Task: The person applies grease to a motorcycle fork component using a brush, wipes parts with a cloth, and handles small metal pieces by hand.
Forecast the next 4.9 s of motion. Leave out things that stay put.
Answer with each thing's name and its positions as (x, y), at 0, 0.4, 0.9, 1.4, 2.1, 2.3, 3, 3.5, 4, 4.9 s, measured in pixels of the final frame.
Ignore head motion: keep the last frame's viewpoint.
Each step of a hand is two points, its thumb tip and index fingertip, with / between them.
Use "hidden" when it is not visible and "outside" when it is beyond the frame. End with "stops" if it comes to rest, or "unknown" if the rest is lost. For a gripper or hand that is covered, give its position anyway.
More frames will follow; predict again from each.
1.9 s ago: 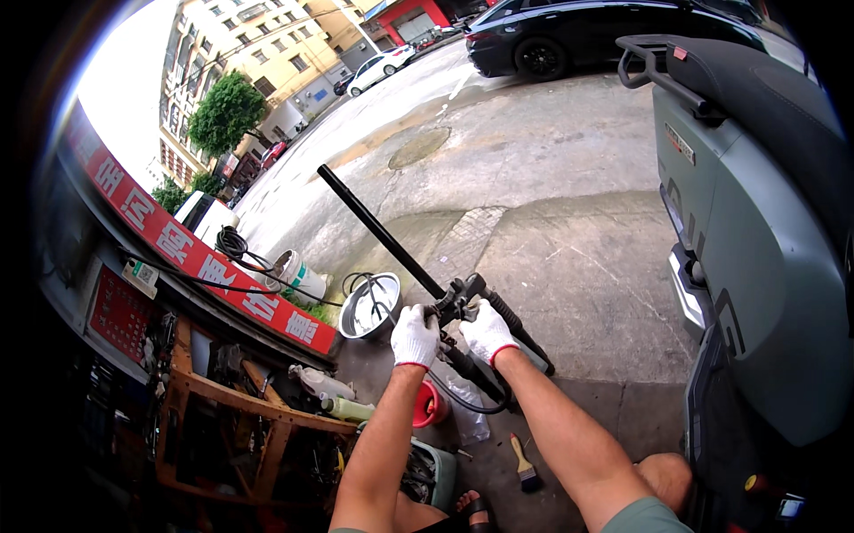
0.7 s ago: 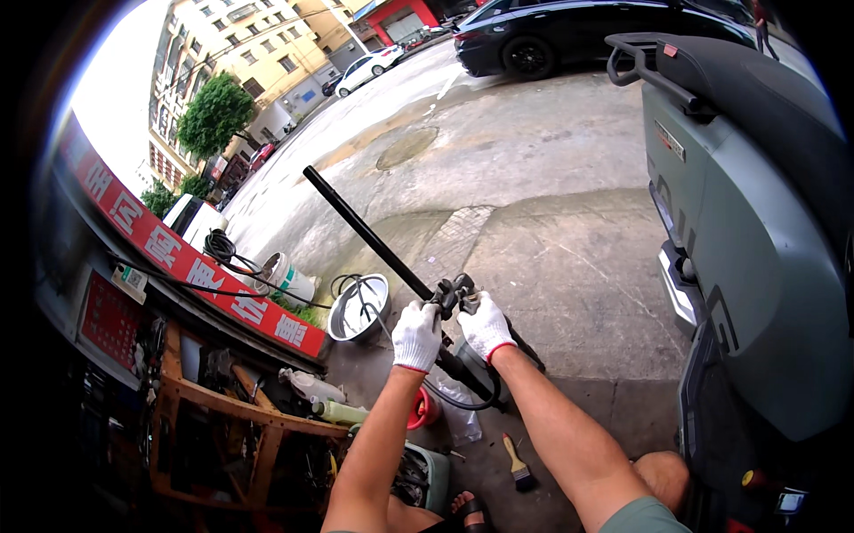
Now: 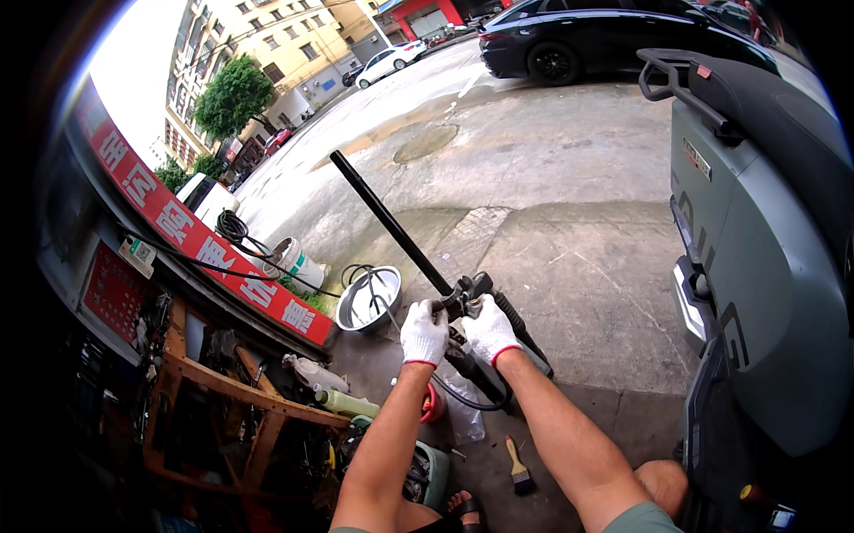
metal air blow gun on black hose: (472, 308) (466, 310) (481, 302) (489, 299) (480, 300) (515, 304) (567, 401) (536, 430) stops
leopard-print cloth: (451, 338) (451, 341) (453, 337) (448, 341) (441, 347) (439, 349) (436, 365) (442, 367) (447, 352) (466, 354)
left hand: (442, 310)/(437, 307) (441, 309)/(436, 307) (442, 308)/(438, 305) (440, 309)/(435, 306) (443, 315)/(438, 311) (431, 319)/(427, 316) (416, 334)/(415, 333) (414, 340)/(415, 340) (423, 340)/(423, 341) (439, 343)/(449, 340)
right hand: (463, 321)/(474, 308) (459, 324)/(468, 310) (472, 313)/(484, 301) (480, 306)/(494, 298) (474, 309)/(489, 299) (506, 310)/(515, 308) (571, 389)/(566, 389) (537, 418)/(530, 421) (459, 357)/(461, 356) (466, 338)/(470, 335)

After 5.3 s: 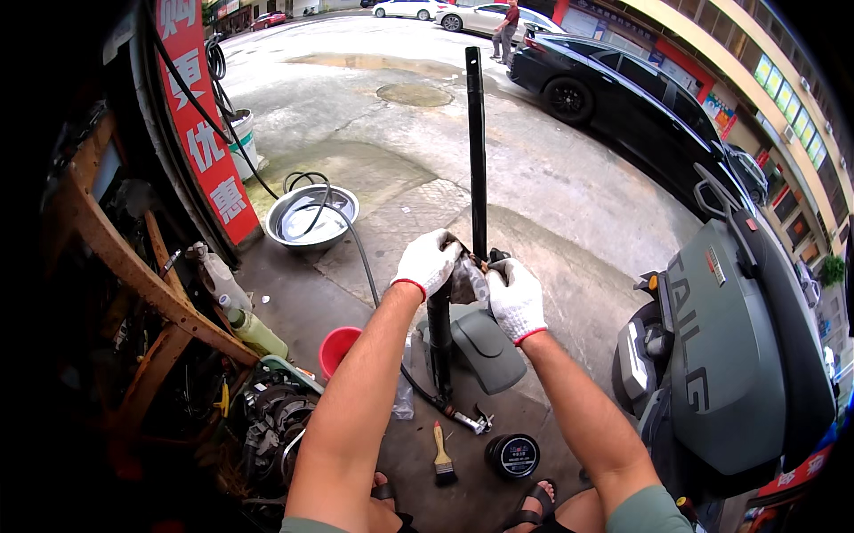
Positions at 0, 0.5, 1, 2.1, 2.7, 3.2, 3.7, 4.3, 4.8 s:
leopard-print cloth: (467, 280) (461, 284) (465, 283) (515, 300) (527, 289) (498, 288) (498, 290) (505, 277) (514, 302)
left hand: (456, 248)/(451, 248) (455, 259)/(454, 260) (459, 253)/(456, 253) (499, 266)/(500, 269) (519, 307)/(524, 311) (486, 302)/(496, 304) (483, 313)/(495, 313) (500, 309)/(510, 309) (505, 316)/(514, 317)
right hand: (492, 272)/(493, 270) (484, 281)/(490, 278) (493, 280)/(499, 278) (555, 285)/(555, 278) (513, 243)/(512, 242) (475, 253)/(475, 249) (464, 254)/(470, 252) (480, 228)/(483, 228) (487, 257)/(486, 252)

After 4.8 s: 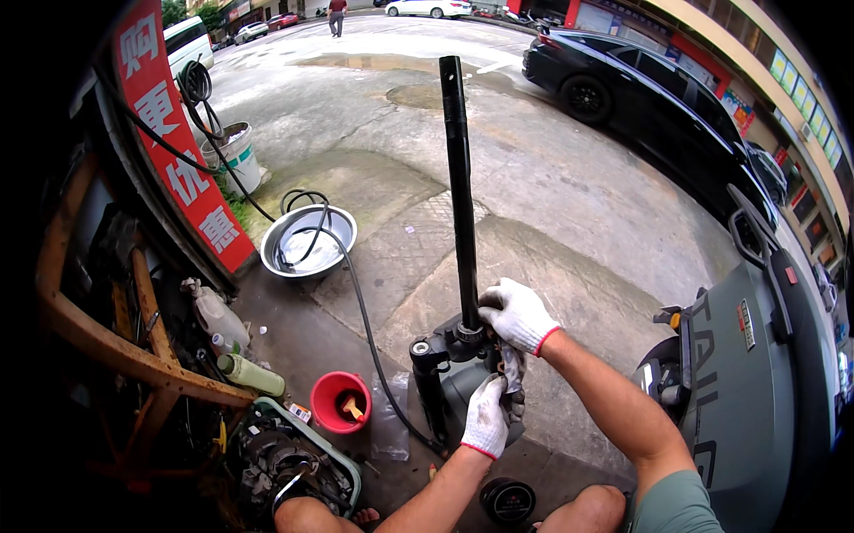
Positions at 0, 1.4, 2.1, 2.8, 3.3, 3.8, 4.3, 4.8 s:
metal air blow gun on black hose: (475, 468) (475, 468) (475, 468) (470, 461) (487, 474) (507, 397) (469, 351) (469, 343)
leopard-print cloth: (510, 364) (488, 374) (428, 402) (428, 432) (434, 385) hidden hidden hidden
left hand: (499, 378)/(510, 379) (466, 395)/(477, 390) (393, 393)/(408, 390) (403, 396)/(392, 390) (417, 378)/(423, 352) (423, 357)/(434, 324) (433, 354)/(439, 316) (438, 355)/(441, 316)
right hand: (480, 313)/(480, 305) (512, 368)/(511, 358) (549, 405)/(544, 407) (467, 449)/(459, 451) (484, 463)/(482, 463) (487, 407)/(502, 384) (469, 364)/(473, 344) (467, 355)/(476, 336)

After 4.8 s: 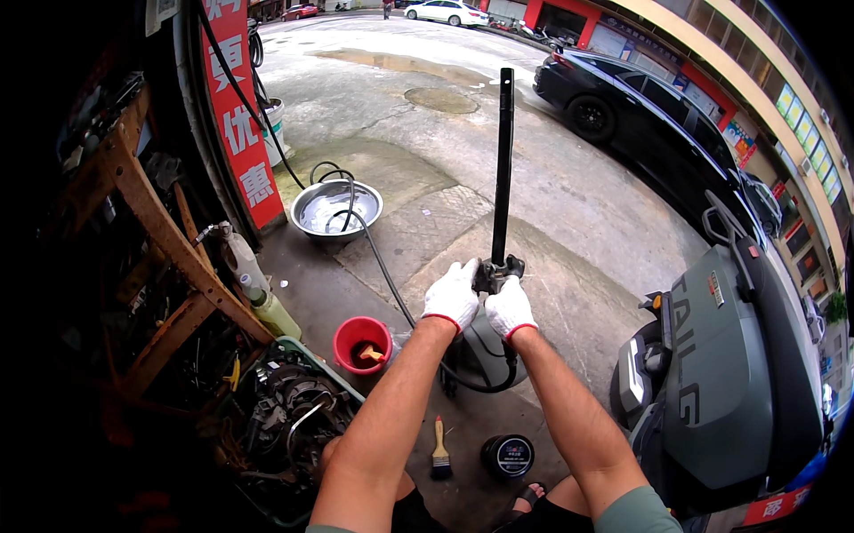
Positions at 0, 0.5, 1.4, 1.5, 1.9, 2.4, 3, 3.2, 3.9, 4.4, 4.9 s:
metal air blow gun on black hose: (496, 284) (499, 291) (514, 291) (511, 293) (504, 300) (529, 282) (525, 278) (528, 277) (526, 288) (552, 313) (538, 326)
left hand: (471, 291)/(475, 261) (468, 292)/(475, 263) (452, 291)/(466, 261) (454, 291)/(468, 261) (456, 290)/(470, 259) (457, 291)/(475, 267) (458, 295)/(474, 271) (462, 295)/(477, 273) (468, 293)/(481, 272) (475, 272)/(485, 244) (501, 278)/(509, 270)
right hand: (491, 298)/(498, 284) (492, 309)/(496, 293) (482, 298)/(496, 288) (483, 299)/(496, 289) (482, 309)/(485, 293) (503, 299)/(506, 291) (503, 294)/(509, 286) (508, 293)/(514, 284) (501, 304)/(507, 293) (524, 317)/(530, 312) (516, 328)/(519, 325)

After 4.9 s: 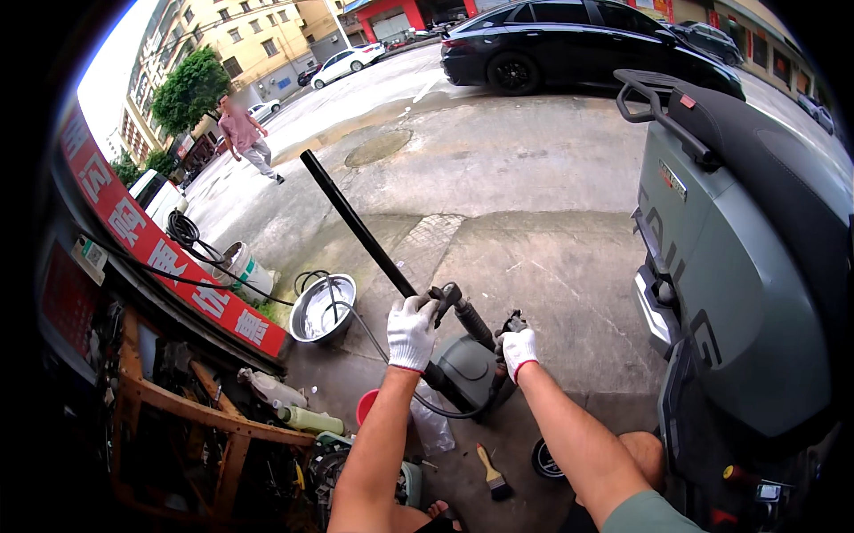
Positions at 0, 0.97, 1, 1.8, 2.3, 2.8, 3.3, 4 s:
black motorcycle front fork with grey fender: (427, 310) (431, 311) (431, 311) (432, 311) (444, 308) (460, 307) (500, 316) (479, 312)
metal air blow gun on black hose: (512, 326) (545, 398) (546, 400) (525, 425) stops
leopard-print cloth: hidden hidden hidden (414, 386) hidden hidden hidden (406, 428)
left hand: (434, 312)/(437, 301) (399, 331)/(395, 328) (398, 331)/(394, 329) (403, 342)/(393, 338) (434, 349)/(394, 331) (421, 335)/(407, 318) (458, 325)/(448, 307) (414, 388)/(405, 386)
right hand: (501, 335)/(503, 331) (545, 389)/(543, 391) (542, 392)/(541, 394) (525, 355)/(522, 358) (398, 272)/(409, 271) (417, 265)/(431, 267) (474, 255)/(481, 262) (470, 240)/(478, 251)

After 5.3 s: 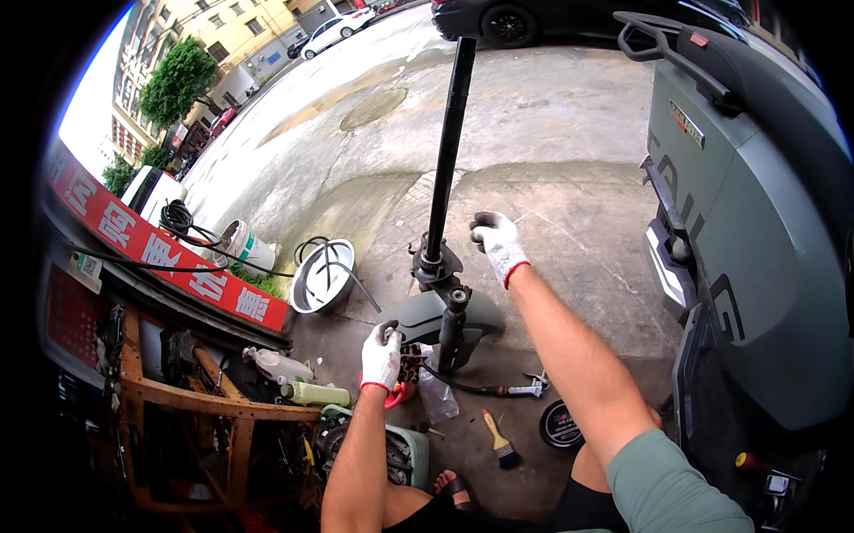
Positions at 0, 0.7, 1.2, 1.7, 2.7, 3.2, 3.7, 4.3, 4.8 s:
black motorcycle front fork with grey fender: (434, 270) (442, 266) (430, 263) (433, 253) (438, 286) (441, 301) (456, 311) (453, 307) (452, 302)
metal air blow gun on black hose: (531, 388) (535, 386) (530, 389) (527, 355) (509, 341) (505, 379) (515, 395) (466, 387) (439, 368)
leopard-print cloth: (407, 365) (424, 289) (415, 286) (417, 272) (423, 311) hidden hidden hidden hidden
left hand: (395, 334)/(395, 326) (423, 245)/(422, 230) (437, 247)/(432, 235) (434, 234)/(433, 223) (445, 263)/(435, 255) (435, 296)/(435, 286) (458, 309)/(457, 290) (445, 307)/(447, 287) (446, 307)/(449, 282)
right hand: (474, 238)/(471, 226) (518, 382)/(523, 387) (518, 387)/(519, 391) (509, 356)/(516, 357) (486, 343)/(485, 344) (476, 378)/(474, 378) (474, 388)/(479, 391) (447, 389)/(469, 352) (440, 370)/(461, 345)

